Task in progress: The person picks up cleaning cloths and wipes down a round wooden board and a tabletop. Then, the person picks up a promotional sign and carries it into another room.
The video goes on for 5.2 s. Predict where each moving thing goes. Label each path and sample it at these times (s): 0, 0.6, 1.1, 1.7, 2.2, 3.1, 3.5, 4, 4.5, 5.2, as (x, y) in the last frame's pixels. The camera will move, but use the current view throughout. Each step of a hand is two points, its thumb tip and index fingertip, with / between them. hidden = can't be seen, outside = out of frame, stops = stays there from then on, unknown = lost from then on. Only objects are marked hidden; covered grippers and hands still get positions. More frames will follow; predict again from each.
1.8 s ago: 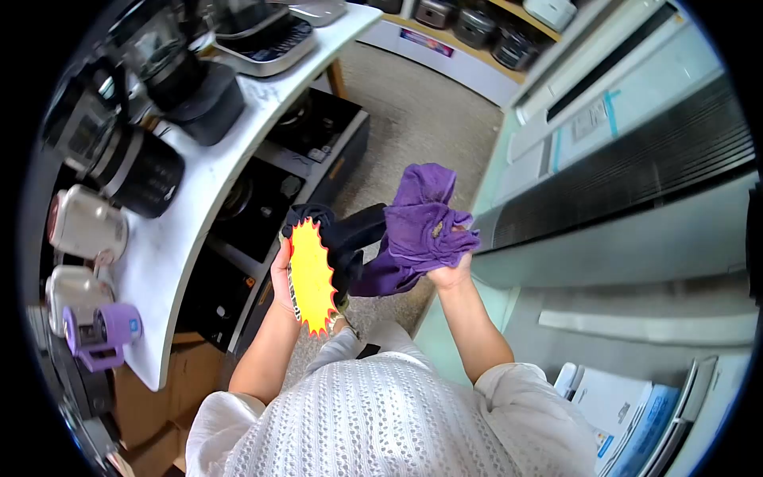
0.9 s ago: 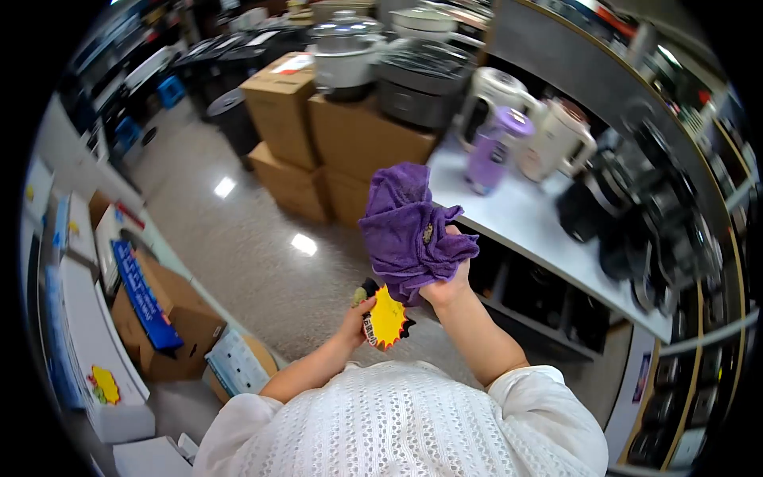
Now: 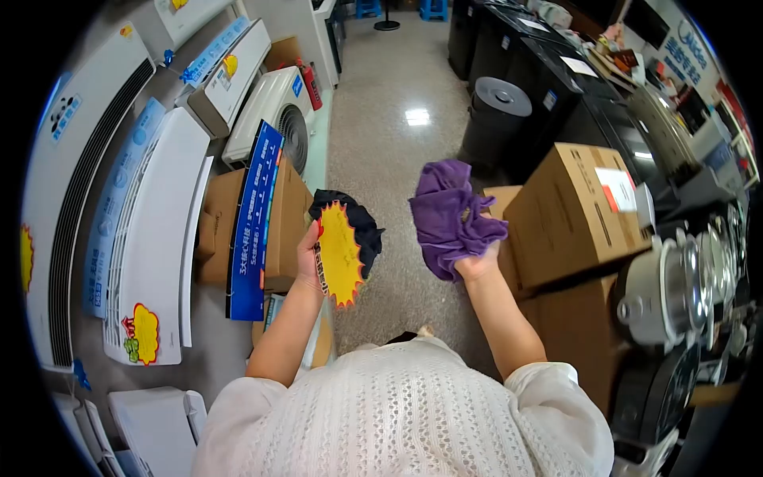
yellow starburst promotional sign: (339, 254) (379, 80) (384, 32) (375, 10) (367, 9) (355, 1) (353, 3) (357, 6) outside outside
purple cleaning cloth: (453, 219) (383, 60) (378, 21) (358, 9) (348, 3) outside (336, 2) (334, 7) (322, 22) (319, 30)
black and olive-green cloth bundle: (364, 233) (348, 67) (359, 26) (352, 8) (345, 10) hidden hidden hidden (332, 28) (329, 36)
left hand: (315, 218)/(343, 212) (354, 68)/(360, 71) (363, 26)/(365, 28) (361, 7)/(359, 9) (357, 6)/(354, 9) (337, 4)/(339, 5) (332, 7)/(340, 5) (331, 8)/(336, 7) (310, 21)/(311, 20) (307, 26)/(306, 26)
right hand: (483, 204)/(458, 185) (400, 59)/(380, 60) (390, 21)/(377, 23) (375, 9)/(366, 10) outside/(358, 0) outside outside/(356, 1) (365, 1)/(358, 4) outside outside

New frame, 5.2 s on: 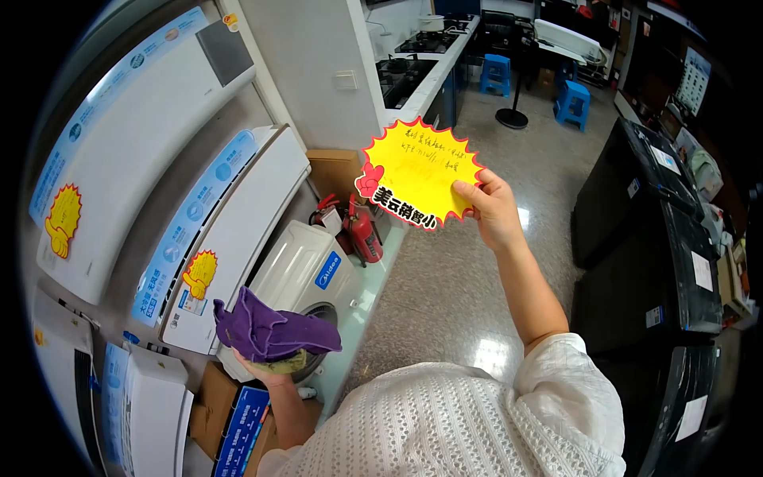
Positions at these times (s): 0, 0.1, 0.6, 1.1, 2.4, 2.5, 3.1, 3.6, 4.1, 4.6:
yellow starburst promotional sign: (420, 173) (423, 178) (430, 192) (439, 197) (615, 213) (603, 204) (588, 143) (580, 121) (601, 126) (617, 111)
purple cleaning cloth: (272, 330) (274, 328) (275, 320) (281, 303) (485, 154) (487, 132) (499, 87) (529, 69) (566, 59) (588, 59)
black and olive-green cloth bundle: (286, 363) (288, 361) (286, 355) (286, 338) (470, 174) (476, 151) (496, 97) (528, 76) (563, 63) (587, 61)
left hand: (234, 341)/(244, 316) (235, 339)/(246, 315) (235, 329)/(247, 305) (241, 306)/(258, 284) (459, 135)/(478, 135) (466, 117)/(485, 117) (486, 78)/(496, 77) (519, 60)/(525, 62) (557, 51)/(562, 54) (582, 52)/(587, 56)
right hand: (458, 183)/(454, 173) (461, 189)/(457, 177) (469, 199)/(465, 190) (472, 205)/(469, 198) (626, 228)/(626, 227) (610, 215)/(611, 214) (573, 267)/(571, 273) (585, 123)/(584, 123) (603, 129)/(603, 128) (621, 114)/(622, 116)

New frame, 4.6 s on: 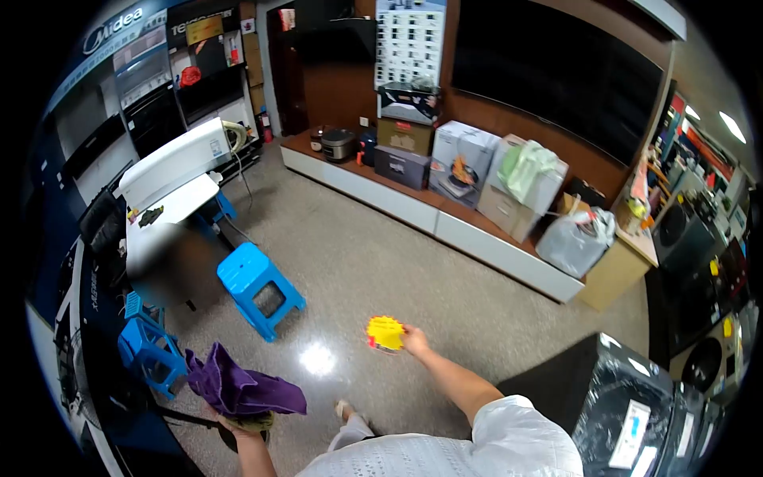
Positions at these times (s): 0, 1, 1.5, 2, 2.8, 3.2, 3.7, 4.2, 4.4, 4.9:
yellow starburst promotional sign: (385, 333) (324, 133) (265, 99) (255, 95) (254, 91) (283, 81) (299, 76) (304, 81) (307, 81) (295, 69)
purple cleaning cloth: (238, 388) (264, 135) (262, 110) (252, 100) (246, 97) (249, 97) (273, 83) (287, 79) stops
black and olive-green cloth bundle: (252, 421) (268, 144) (264, 116) (254, 103) (245, 100) (246, 99) hidden hidden hidden hidden
dark red wooden door: (287, 78) (287, 78) (287, 78) (287, 78) (287, 78) (287, 78) (295, 65) (303, 64) (304, 65) (299, 57)
left hand: (206, 402)/(219, 369) (253, 135)/(259, 132) (260, 108)/(261, 110) (251, 98)/(249, 101) (242, 96)/(244, 97) (245, 96)/(248, 98) (269, 82)/(273, 84) (283, 78)/(288, 80) (286, 79)/(291, 81) (290, 77)/(295, 80)
right hand: (404, 335)/(402, 328) (333, 135)/(329, 133) (267, 102)/(267, 100) (255, 97)/(255, 97) (259, 89)/(258, 89) (284, 79)/(285, 80) (300, 74)/(300, 75) (304, 80)/(305, 81) (307, 81)/(308, 82) (294, 69)/(295, 68)

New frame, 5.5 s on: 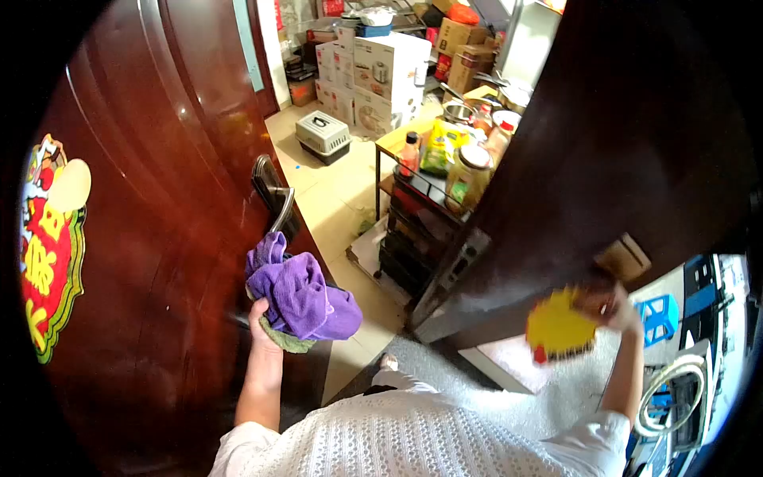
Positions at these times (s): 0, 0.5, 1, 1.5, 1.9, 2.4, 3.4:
yellow starburst promotional sign: (561, 324) (411, 313) (297, 191) (271, 142) (299, 111) (253, 72) (215, 56)
purple cleaning cloth: (298, 292) (258, 230) hidden hidden hidden hidden hidden
black and olive-green cloth bundle: (287, 340) (246, 267) hidden hidden hidden hidden hidden
dark red wooden door: (161, 256) (153, 187) hidden hidden hidden hidden hidden
left hand: (262, 301)/(281, 276) (240, 236)/(249, 229) unknown
right hand: (578, 318)/(572, 309) (412, 317)/(415, 313) (305, 188)/(306, 185) (277, 135)/(278, 136) (300, 105)/(302, 107) (259, 67)/(258, 68) (218, 54)/(216, 54)

